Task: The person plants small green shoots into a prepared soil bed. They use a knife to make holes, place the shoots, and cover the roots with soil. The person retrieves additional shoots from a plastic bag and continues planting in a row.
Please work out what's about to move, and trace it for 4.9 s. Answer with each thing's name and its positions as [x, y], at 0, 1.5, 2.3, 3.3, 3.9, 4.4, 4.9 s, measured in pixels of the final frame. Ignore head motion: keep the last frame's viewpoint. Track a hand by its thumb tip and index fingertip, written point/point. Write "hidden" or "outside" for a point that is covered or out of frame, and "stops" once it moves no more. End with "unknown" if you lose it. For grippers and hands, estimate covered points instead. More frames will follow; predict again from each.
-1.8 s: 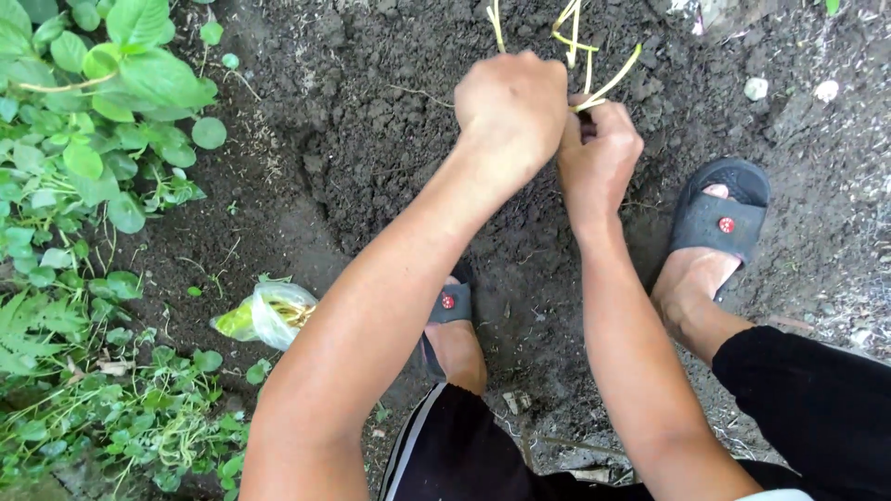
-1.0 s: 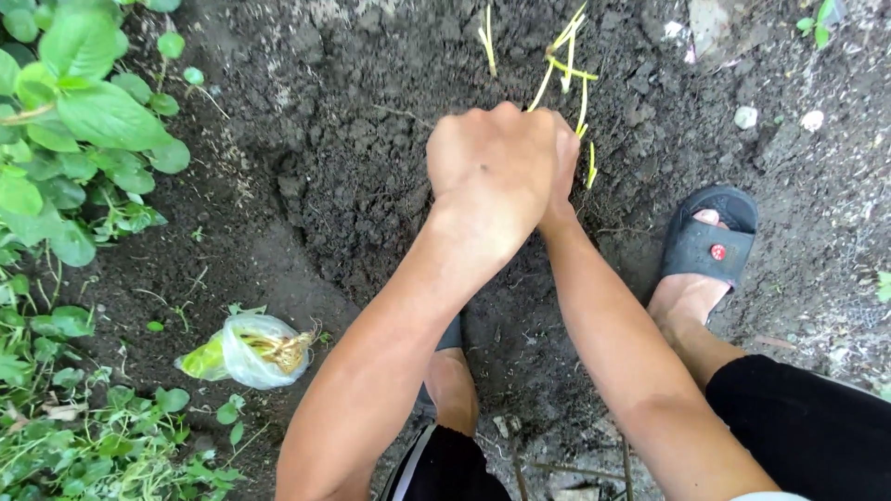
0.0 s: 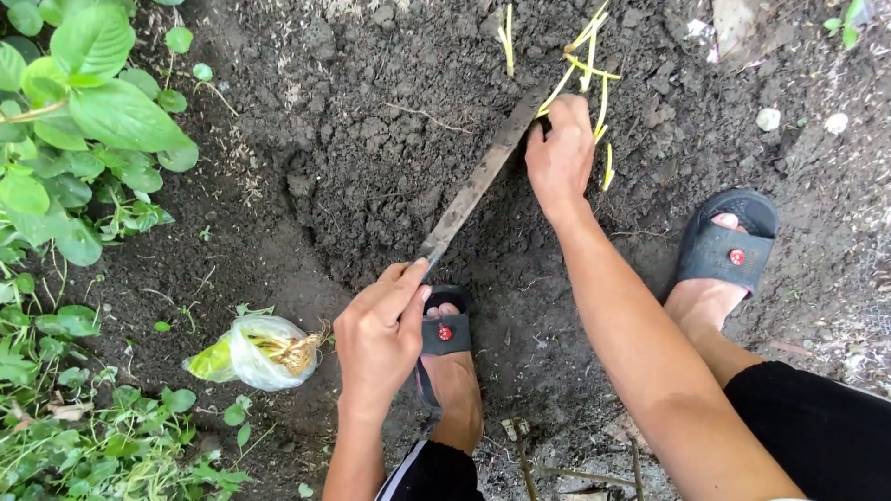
long knife with black handle: [457, 212] [429, 217] [463, 217] [476, 192] [455, 190] [432, 203] [445, 204]
left hand: [417, 294]/[420, 269] [395, 320]/[387, 279] [459, 285]/[438, 234] [454, 295]/[461, 225] [412, 306]/[409, 235] [430, 312]/[419, 257] [420, 318]/[409, 261]
right hand: [547, 127]/[548, 114] [548, 134]/[547, 98] [545, 130]/[545, 70] [546, 103]/[524, 68] [514, 81]/[516, 60] [522, 77]/[525, 61] [527, 81]/[534, 59]

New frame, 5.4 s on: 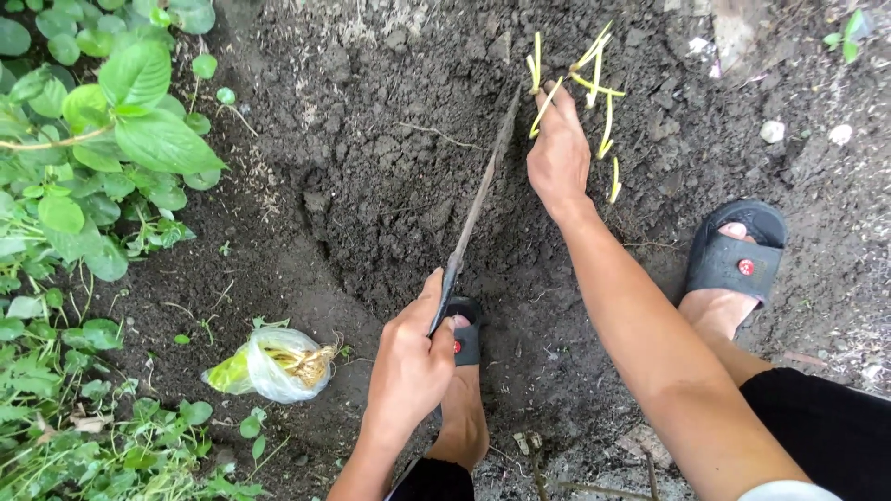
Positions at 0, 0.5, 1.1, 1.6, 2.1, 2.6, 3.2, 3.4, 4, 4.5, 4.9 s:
long knife with black handle: [473, 216] [469, 221] [474, 245] [472, 245] [475, 237] [462, 215] [467, 222] [475, 237] [467, 234] [462, 238] [462, 239]
left hand: [443, 325]/[439, 270] [434, 335]/[430, 284] [452, 350]/[446, 294] [447, 353]/[443, 294] [431, 354]/[429, 294] [434, 328]/[432, 271] [427, 352]/[438, 287] [434, 356]/[448, 295] [427, 346]/[430, 287] stops
right hand: [556, 131]/[540, 89] [533, 130]/[540, 128] [542, 135]/[543, 128] [541, 133]/[542, 141] [545, 139]/[545, 112] [526, 131]/[541, 111] [539, 130]/[546, 118] [539, 129]/[541, 131] [536, 157]/[565, 136] [542, 153]/[558, 133] [566, 138]/[574, 114]

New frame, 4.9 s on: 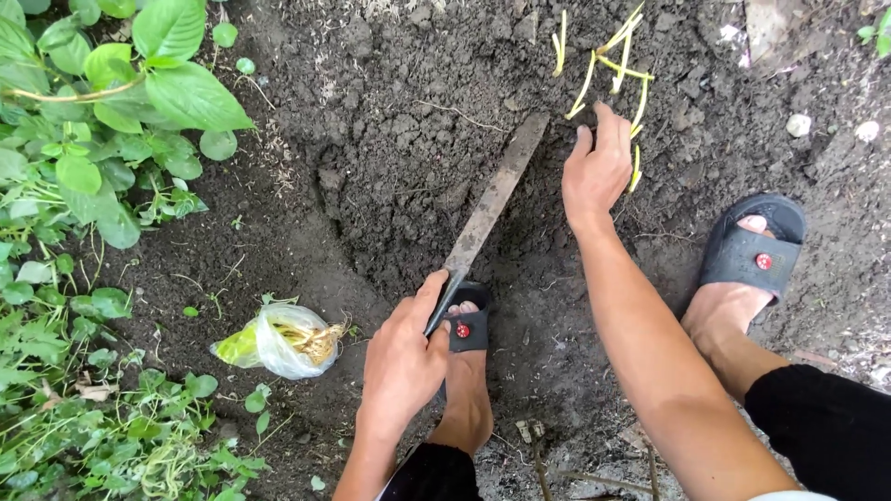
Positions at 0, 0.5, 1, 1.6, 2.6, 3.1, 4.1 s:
long knife with black handle: [480, 223] [481, 222] [470, 221] outside [452, 390] [434, 344] [434, 282]
left hand: [437, 327]/[443, 269] [441, 330]/[440, 279] [438, 345]/[427, 304] outside [472, 373]/[463, 373] [464, 376]/[446, 346] [466, 341]/[479, 337]
right hand: [587, 128]/[597, 104] [566, 147]/[577, 111] [552, 160]/[558, 154] [615, 187]/[601, 167] [457, 289]/[444, 273] [450, 302]/[441, 286] [329, 354]/[325, 343]

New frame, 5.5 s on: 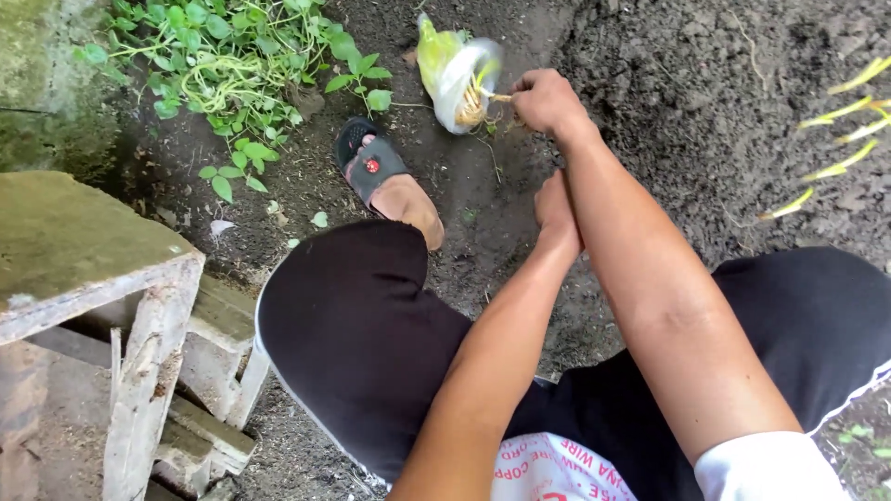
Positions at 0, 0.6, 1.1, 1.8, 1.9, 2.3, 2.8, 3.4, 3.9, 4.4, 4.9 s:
long knife with black handle: hidden [601, 171] [693, 250] [843, 196] [833, 192] [843, 207] [825, 192] [829, 196] [802, 183] [795, 191] hidden
curved yellow-green shoot with roots: [493, 95] [783, 120] [871, 176] outside outside [887, 220] [852, 196] [857, 211] [859, 206] [850, 218] [856, 208]
left hand: [568, 186]/[579, 192] [576, 199]/[592, 175] [668, 273]/[663, 231] [796, 193]/[807, 189] [786, 195]/[799, 189] [790, 194]/[834, 185] [776, 195]/[793, 205] [827, 197]/[803, 183] [798, 197]/[769, 173] [792, 203]/[763, 197] [800, 195]/[773, 192]
right hand: [519, 91]/[511, 101] [770, 174]/[771, 168] [837, 197]/[825, 188] [874, 211]/[876, 198] [863, 212]/[865, 200] [832, 217]/[834, 206] [812, 206]/[816, 195] [812, 217]/[815, 203] [803, 212]/[812, 200] [811, 212]/[825, 200] [803, 208]/[815, 196]

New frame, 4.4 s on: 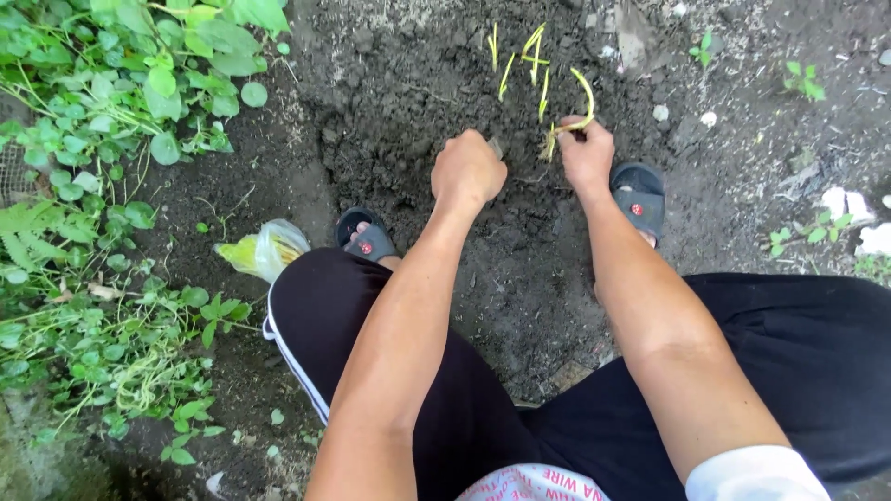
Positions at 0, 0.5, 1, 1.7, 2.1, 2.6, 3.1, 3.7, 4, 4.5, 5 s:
long knife with black handle: [494, 147] hidden hidden hidden hidden hidden hidden hidden [552, 40] [495, 20] [422, 64]
curved yellow-green shoot with roots: [589, 110] [580, 103] [594, 89] [589, 103] [571, 101] [582, 93] [577, 101] [559, 105] [551, 107] [539, 110] [531, 97]
left hand: [497, 157]/[487, 164] [496, 148]/[488, 157] [506, 145]/[495, 146] [499, 137]/[497, 141] [490, 124]/[489, 133] [488, 115]/[493, 128] [532, 77]/[538, 76] [575, 40]/[597, 32] [578, 35]/[564, 26] [521, 10]/[501, 36] [415, 71]/[407, 87]
right hand: [565, 127]/[564, 113] [555, 130]/[554, 117] [562, 120]/[561, 106] [557, 129]/[556, 115] [548, 128]/[547, 115] [552, 125]/[549, 115] [541, 129]/[544, 132] [535, 115]/[534, 127] [529, 123]/[526, 136] [523, 141]/[522, 135] [512, 125]/[516, 123]

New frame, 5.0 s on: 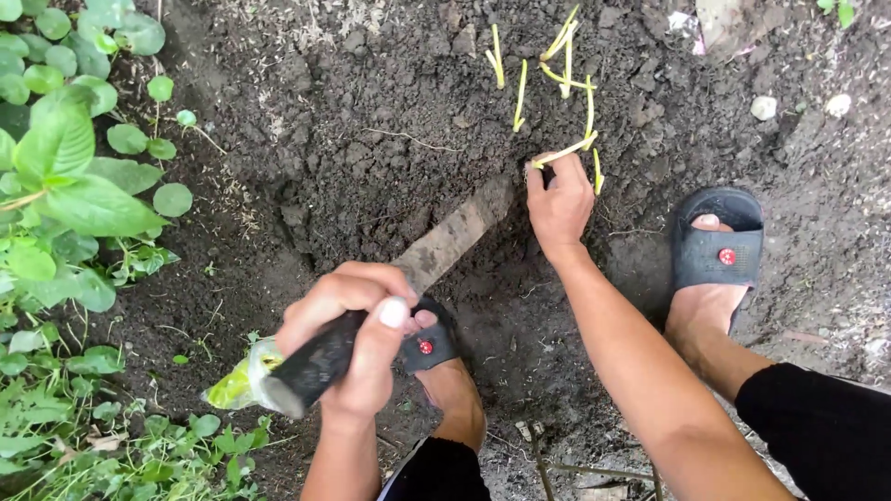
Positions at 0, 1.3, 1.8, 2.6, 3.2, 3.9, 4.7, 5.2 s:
long knife with black handle: [411, 271] [443, 282] [440, 272] [425, 292] [452, 276] [456, 276] [458, 276] [451, 278]
left hand: [404, 303]/[395, 320] [441, 323]/[439, 334] [432, 317]/[428, 329] [430, 334]/[423, 346] [457, 329]/[454, 336] [468, 330]/[471, 343] [470, 324]/[471, 339] [457, 332]/[461, 346]
right hand: [533, 165]/[538, 164] [544, 169]/[543, 128] [548, 182]/[541, 149] [538, 192]/[556, 170] [553, 169]/[549, 158] [539, 169]/[538, 157] [542, 173]/[547, 153] [548, 166]/[541, 160]

